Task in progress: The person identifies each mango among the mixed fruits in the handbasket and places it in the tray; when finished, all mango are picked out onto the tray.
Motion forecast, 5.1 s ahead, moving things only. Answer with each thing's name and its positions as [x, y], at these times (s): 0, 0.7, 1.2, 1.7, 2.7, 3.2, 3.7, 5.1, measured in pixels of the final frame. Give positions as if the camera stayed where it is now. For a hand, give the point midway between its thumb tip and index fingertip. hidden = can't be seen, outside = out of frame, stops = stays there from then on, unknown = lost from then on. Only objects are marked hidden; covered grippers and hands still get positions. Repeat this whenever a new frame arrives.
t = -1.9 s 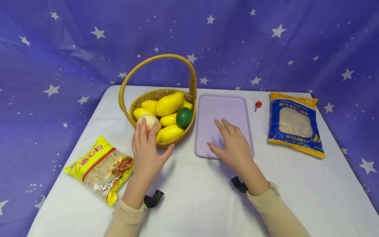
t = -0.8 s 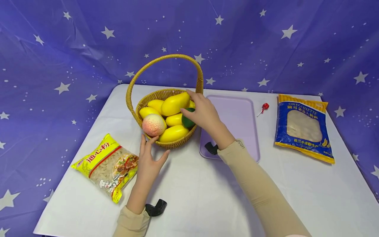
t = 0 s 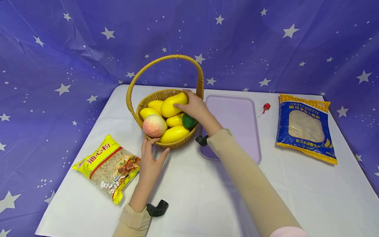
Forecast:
yellow mango: [175, 105] [172, 105] [174, 101] [195, 102] [218, 106] [214, 103] stops
right hand: [177, 96] [176, 95] [179, 89] [200, 91] [218, 94] [215, 91] [215, 91] [218, 93]

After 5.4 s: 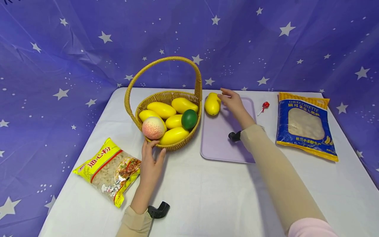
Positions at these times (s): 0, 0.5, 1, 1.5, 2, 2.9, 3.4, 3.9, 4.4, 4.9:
yellow mango: [184, 107] [184, 107] [184, 107] [184, 107] [182, 105] [182, 106] [180, 102] [180, 96] [189, 94] [212, 97]
right hand: [219, 91] [213, 90] [199, 95] [183, 98] [179, 101] [181, 102] [179, 99] [179, 92] [189, 90] [214, 91]

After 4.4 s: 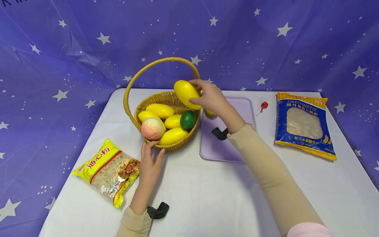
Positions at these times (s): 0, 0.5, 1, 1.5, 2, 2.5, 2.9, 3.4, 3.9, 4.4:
yellow mango: [188, 95] [211, 97] [228, 99] [232, 106] stops
right hand: [188, 91] [213, 92] [232, 95] [237, 102] [234, 101] [233, 102] [233, 95] [209, 102] [177, 125] [166, 135]

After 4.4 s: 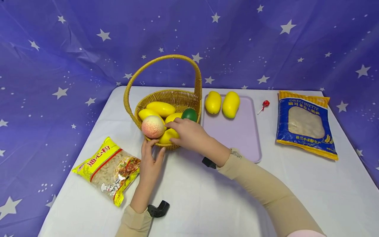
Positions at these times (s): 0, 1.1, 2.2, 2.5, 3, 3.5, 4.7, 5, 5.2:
yellow mango: [171, 136] [170, 136] [171, 135] [173, 132] [177, 124] [205, 111] [251, 107] stops
right hand: [166, 134] [168, 137] [167, 137] [170, 134] [177, 124] [204, 110] [256, 101] stops

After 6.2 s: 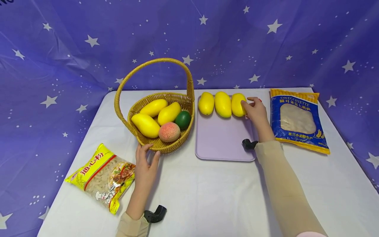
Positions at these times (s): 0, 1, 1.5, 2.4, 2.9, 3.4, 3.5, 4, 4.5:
yellow mango: [146, 126] [146, 126] [146, 126] [146, 126] [141, 125] [141, 124] [140, 124] [139, 125] [138, 120]
right hand: [246, 98] [223, 98] [187, 107] [145, 116] [140, 120] [141, 121] [141, 121] [141, 122] [142, 115]

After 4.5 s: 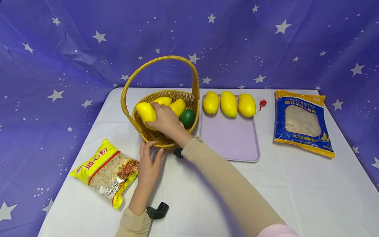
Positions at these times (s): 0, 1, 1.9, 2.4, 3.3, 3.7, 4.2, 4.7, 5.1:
yellow mango: [148, 116] [174, 109] [212, 126] [209, 130] [207, 130] [207, 130] [205, 133] stops
right hand: [147, 112] [174, 106] [213, 120] [210, 124] [207, 124] [210, 122] [206, 115] [184, 104] [176, 102]

